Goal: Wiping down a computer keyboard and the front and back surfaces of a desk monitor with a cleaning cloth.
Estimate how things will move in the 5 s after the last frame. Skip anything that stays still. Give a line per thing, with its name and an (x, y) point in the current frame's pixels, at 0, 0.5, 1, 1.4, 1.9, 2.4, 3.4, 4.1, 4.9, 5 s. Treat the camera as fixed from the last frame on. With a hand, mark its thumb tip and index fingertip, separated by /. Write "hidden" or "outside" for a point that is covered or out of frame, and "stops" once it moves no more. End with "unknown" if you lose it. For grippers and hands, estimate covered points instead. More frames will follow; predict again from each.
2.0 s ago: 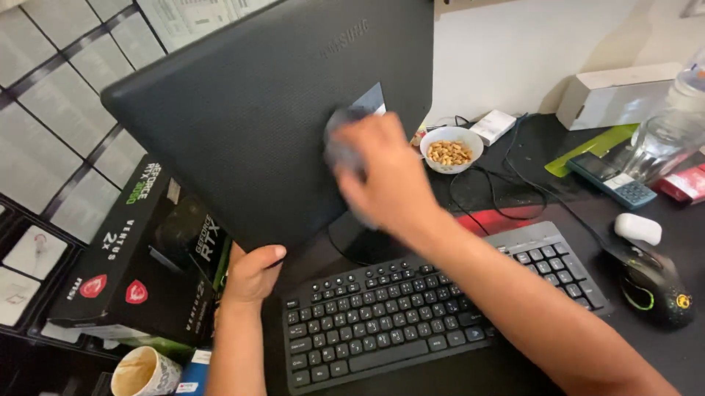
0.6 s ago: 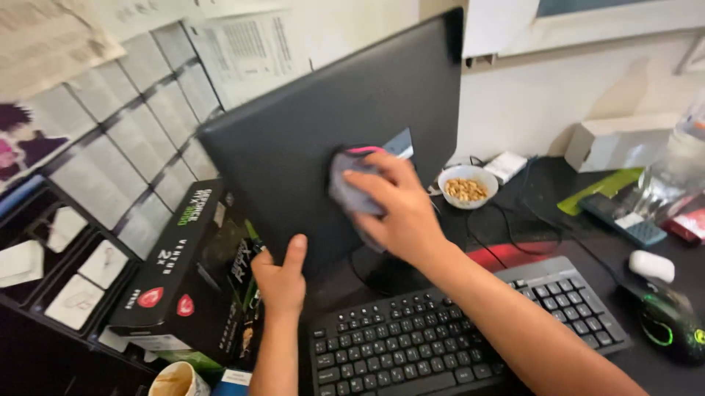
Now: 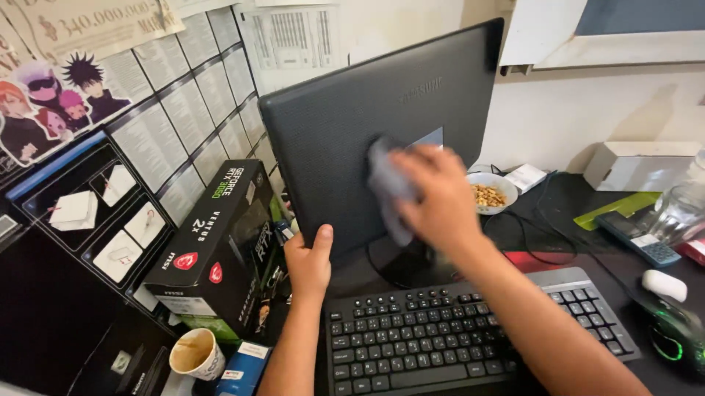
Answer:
gray and pink cleaning cloth: (391, 185) (383, 165) (359, 141) (336, 173) (398, 151) (377, 175) (417, 202) (465, 197) (377, 251) (380, 239)
left hand: (327, 228)/(329, 230) (339, 221)/(336, 215) (315, 219)/(323, 241) (301, 224)/(319, 241) (310, 221)/(322, 244) (306, 220)/(316, 247) (309, 227)/(312, 249) (322, 223)/(323, 249) (331, 225)/(337, 236) (331, 224)/(333, 246)
right hand: (397, 202)/(389, 165) (390, 181)/(383, 148) (372, 167)/(346, 138) (318, 192)/(306, 157) (405, 173)/(384, 141) (392, 200)/(371, 168) (398, 238)/(379, 215) (479, 146)/(476, 158) (377, 282)/(357, 258) (398, 253)/(380, 238)

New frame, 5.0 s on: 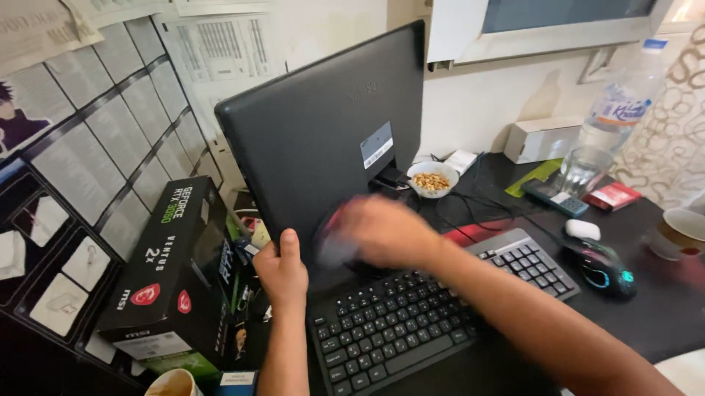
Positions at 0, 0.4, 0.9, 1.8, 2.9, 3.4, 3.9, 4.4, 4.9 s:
black Samsung monitor: (328, 143) (323, 134) (321, 133) (328, 127) (326, 135) (322, 134) (327, 138) (318, 136) (311, 142)
gray and pink cleaning cloth: (342, 236) (410, 153) (423, 154) (236, 165) (391, 173) (429, 200) (436, 185) (410, 124) (412, 110)
left hand: (289, 232)/(295, 254) (301, 233)/(296, 233) (300, 231)/(297, 229) (287, 235)/(290, 255) (306, 229)/(302, 224) (302, 225)/(299, 219) (300, 225)/(298, 226) (312, 232)/(309, 235) (303, 235)/(303, 239)
right hand: (362, 247)/(342, 235) (412, 128)/(420, 120) (403, 192)/(388, 182) (258, 196)/(219, 169) (406, 127)/(397, 107) (421, 173)/(419, 175) (445, 154)/(452, 161) (411, 58)/(415, 45) (404, 36)/(409, 31)

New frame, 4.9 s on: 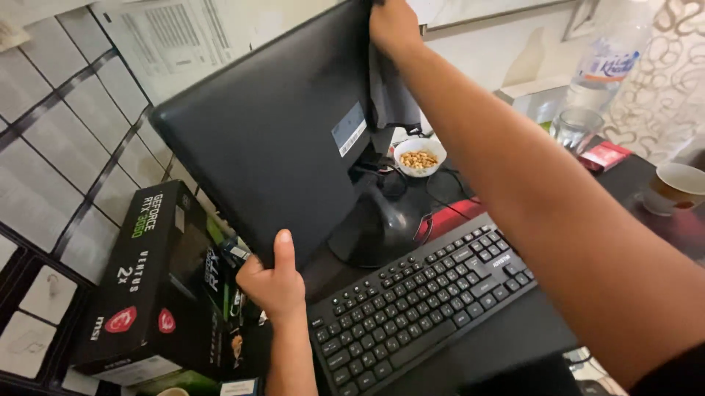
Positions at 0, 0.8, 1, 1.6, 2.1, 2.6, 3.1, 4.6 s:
black Samsung monitor: (281, 132) (295, 138) (291, 141) (281, 135) (280, 133) (283, 132) (280, 130) (297, 133)
gray and pink cleaning cloth: (389, 88) (275, 168) (331, 125) (337, 150) (302, 171) (390, 140) (388, 153) (348, 264)
left hand: (283, 234)/(285, 237) (253, 246)/(268, 271) (258, 241)/(274, 266) (261, 247)/(273, 266) (257, 251)/(274, 250) (261, 247)/(270, 270) (262, 246)/(272, 269) (273, 243)/(279, 227)
right hand: (373, 7)/(378, 0) (287, 158)/(238, 129) (341, 51)/(338, 7) (312, 106)/(309, 64) (311, 165)/(269, 151) (395, 99)/(396, 87) (370, 107)/(374, 70) (355, 240)/(355, 214)

